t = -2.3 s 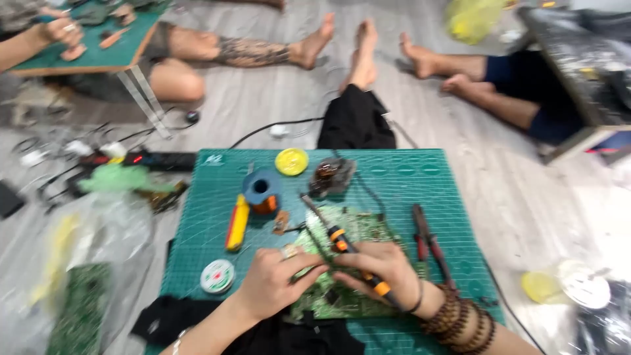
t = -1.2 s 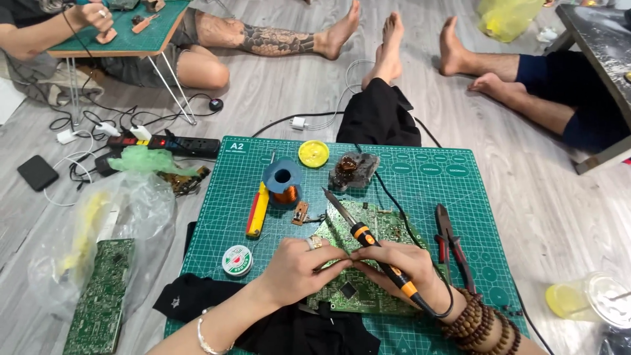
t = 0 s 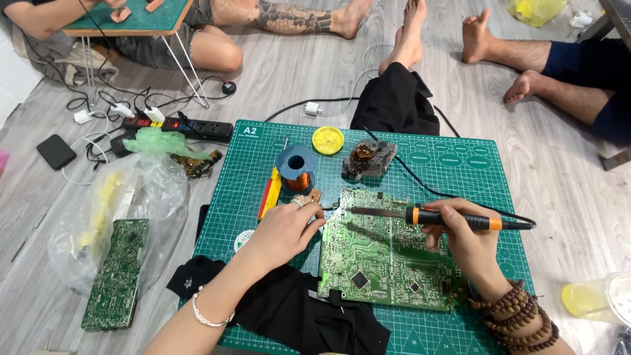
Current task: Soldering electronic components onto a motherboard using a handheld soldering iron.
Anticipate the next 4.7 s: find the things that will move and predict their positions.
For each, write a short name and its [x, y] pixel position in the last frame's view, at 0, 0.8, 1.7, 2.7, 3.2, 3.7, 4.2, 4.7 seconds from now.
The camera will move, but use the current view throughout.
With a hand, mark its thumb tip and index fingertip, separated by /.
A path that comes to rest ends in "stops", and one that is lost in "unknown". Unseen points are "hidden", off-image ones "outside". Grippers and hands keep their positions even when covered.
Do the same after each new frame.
black and orange soldering iron: [424, 217] [406, 226] stops
right hand: [444, 206]/[426, 205] [421, 217]/[406, 217] stops

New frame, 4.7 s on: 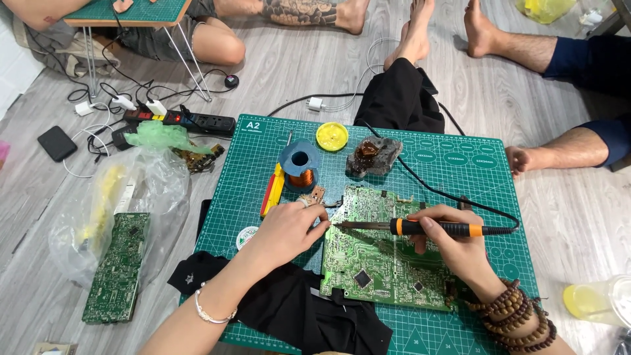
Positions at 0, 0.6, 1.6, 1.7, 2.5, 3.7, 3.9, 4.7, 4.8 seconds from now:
left hand: [323, 222]/[321, 223] [324, 224]/[319, 224] [322, 226]/[315, 230] [321, 226]/[313, 231] [322, 229]/[310, 237] [321, 232]/[313, 239] [321, 233]/[313, 240] [320, 226]/[311, 227] [319, 225]/[312, 226]

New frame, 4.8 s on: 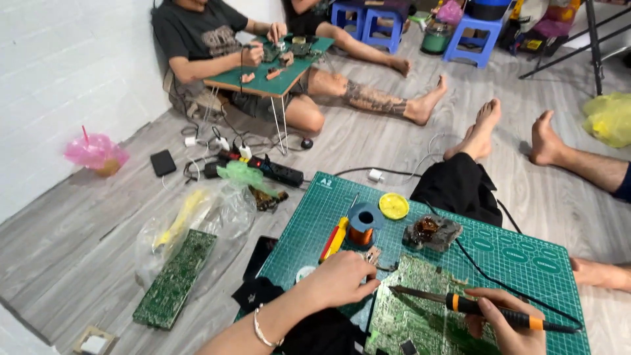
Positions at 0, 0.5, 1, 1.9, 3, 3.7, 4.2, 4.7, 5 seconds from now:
black and orange soldering iron: [464, 305] [467, 306] [493, 293] [494, 296] [494, 312] stops
left hand: [374, 282]/[366, 282] [378, 285]/[366, 284] [381, 285]/[371, 283] [384, 280]/[373, 280] [392, 279]/[383, 276] stops
right hand: [480, 304]/[469, 295] [484, 306]/[473, 295] [515, 290]/[498, 285] [519, 296]/[504, 285] [520, 307]/[509, 308] [518, 311]/[505, 310] [517, 307]/[503, 308] [518, 309]/[505, 308] [513, 309]/[501, 309]

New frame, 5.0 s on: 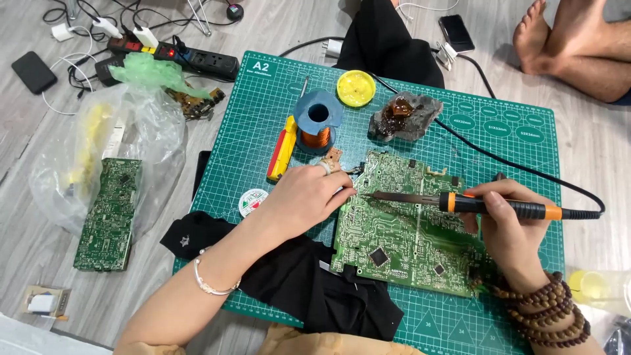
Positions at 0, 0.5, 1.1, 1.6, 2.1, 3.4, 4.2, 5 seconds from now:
black and orange soldering iron: [460, 203] [451, 202] [450, 200] [448, 195] [471, 176] [469, 185] [467, 187] [444, 198]
right hand: [486, 198]/[473, 199] [472, 198]/[462, 195] [472, 195]/[461, 195] [472, 188]/[458, 188] [499, 168]/[486, 173] [499, 179]/[484, 179] [495, 182]/[480, 180] [464, 193]/[452, 191]

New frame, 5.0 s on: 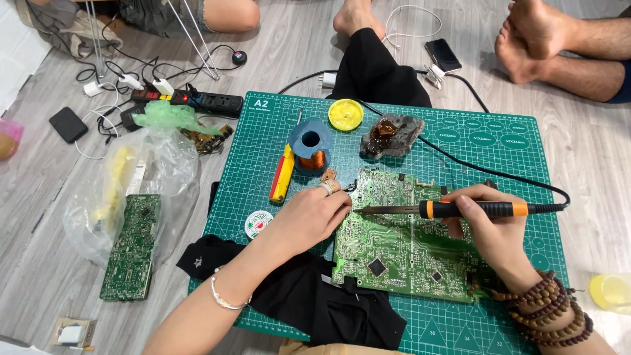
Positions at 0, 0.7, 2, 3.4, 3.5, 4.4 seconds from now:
right hand: [457, 202]/[445, 202] [457, 203]/[447, 202] [456, 205]/[447, 204] [460, 202]/[451, 199] [469, 198]/[457, 196] [464, 203]/[454, 203]

